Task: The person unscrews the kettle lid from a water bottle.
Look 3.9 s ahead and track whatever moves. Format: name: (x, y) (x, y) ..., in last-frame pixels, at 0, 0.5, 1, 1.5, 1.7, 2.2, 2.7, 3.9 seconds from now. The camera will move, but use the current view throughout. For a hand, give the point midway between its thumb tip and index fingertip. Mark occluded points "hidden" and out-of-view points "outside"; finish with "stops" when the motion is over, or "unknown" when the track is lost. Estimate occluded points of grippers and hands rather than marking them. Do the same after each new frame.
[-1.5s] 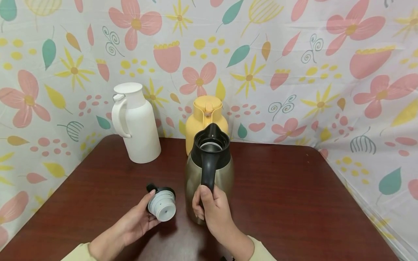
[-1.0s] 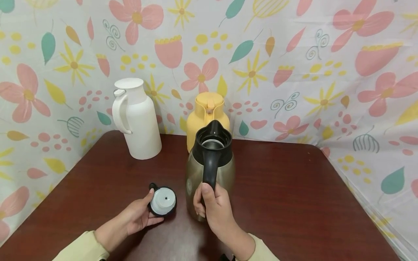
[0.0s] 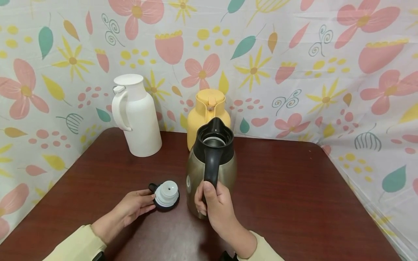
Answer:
stainless steel kettle with black handle: (212, 169) (212, 169) (212, 169) (212, 170) (212, 171) (211, 170) (212, 170) (236, 168)
black and gray kettle lid: (166, 196) (166, 196) (165, 196) (165, 196) (165, 196) (166, 196) (168, 195) (190, 189)
left hand: (161, 193) (158, 193) (157, 191) (164, 193) (165, 193) (168, 195) (170, 196) (192, 190)
right hand: (209, 190) (209, 190) (209, 190) (208, 192) (208, 192) (208, 193) (208, 192) (244, 185)

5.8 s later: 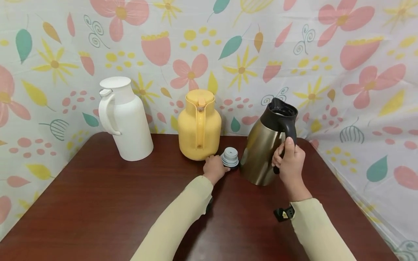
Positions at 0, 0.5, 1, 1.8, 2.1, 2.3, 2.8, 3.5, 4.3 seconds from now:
stainless steel kettle with black handle: (268, 144) (269, 137) (270, 132) (272, 127) (273, 126) stops
black and gray kettle lid: (229, 159) (233, 152) (234, 149) (240, 141) stops
left hand: (231, 166) (232, 162) (234, 155) (239, 150) stops
right hand: (291, 146) (293, 138) (294, 130) (298, 126) (298, 125) (298, 123) (299, 122) (298, 121) (291, 135)

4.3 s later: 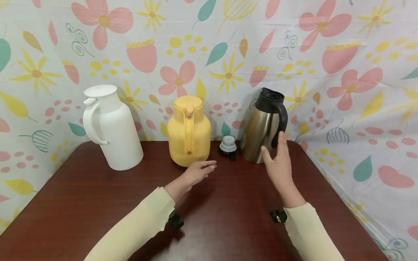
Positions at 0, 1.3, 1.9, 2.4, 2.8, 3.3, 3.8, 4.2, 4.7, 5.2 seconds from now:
yellow kettle: (189, 136) (189, 136) (189, 136) (189, 135) (189, 135) (189, 137) (190, 143) (190, 149) (192, 158) (194, 168)
yellow kettle lid: (189, 104) (189, 104) (189, 104) (189, 104) (189, 104) (189, 105) (190, 110) (190, 115) (192, 123) (194, 132)
left hand: (222, 165) (160, 131) (169, 123) (176, 122) (178, 124) (178, 126) (178, 132) (178, 137) (178, 146) (178, 157)
right hand: (279, 138) (229, 132) unknown

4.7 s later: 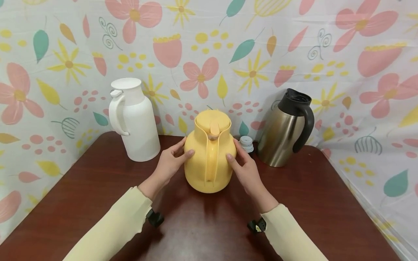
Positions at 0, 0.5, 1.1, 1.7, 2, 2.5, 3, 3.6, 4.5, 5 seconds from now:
yellow kettle: (210, 157) (211, 166) (212, 173) (213, 173) (213, 173) (214, 174) stops
yellow kettle lid: (213, 121) (214, 130) (216, 135) stops
left hand: (197, 143) (196, 154) (196, 162) (197, 163) (197, 163) (197, 162) (214, 132) (228, 137) (226, 137) (223, 135)
right hand: (237, 147) (239, 158) (241, 163) (230, 177) (216, 177) (216, 182) (216, 183) stops

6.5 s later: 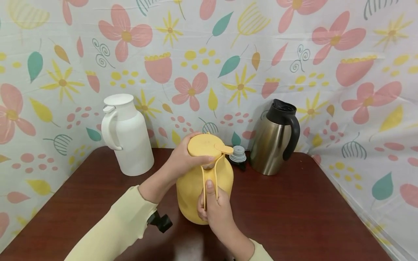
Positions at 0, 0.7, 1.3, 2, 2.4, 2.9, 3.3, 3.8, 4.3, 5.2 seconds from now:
left hand: (214, 144) (211, 142) (217, 144) (214, 142) (210, 131) (216, 143) (215, 143) (211, 141) (208, 133) (206, 139)

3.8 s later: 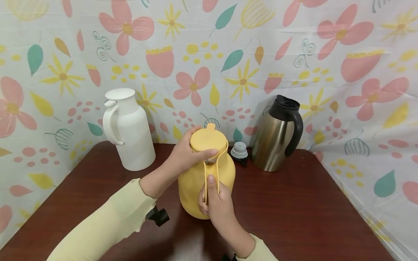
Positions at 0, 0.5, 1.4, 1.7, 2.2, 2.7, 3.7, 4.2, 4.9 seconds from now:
left hand: (213, 138) (210, 129) (208, 136) (201, 133) (204, 131) (212, 137) (207, 138) (209, 134) (218, 139)

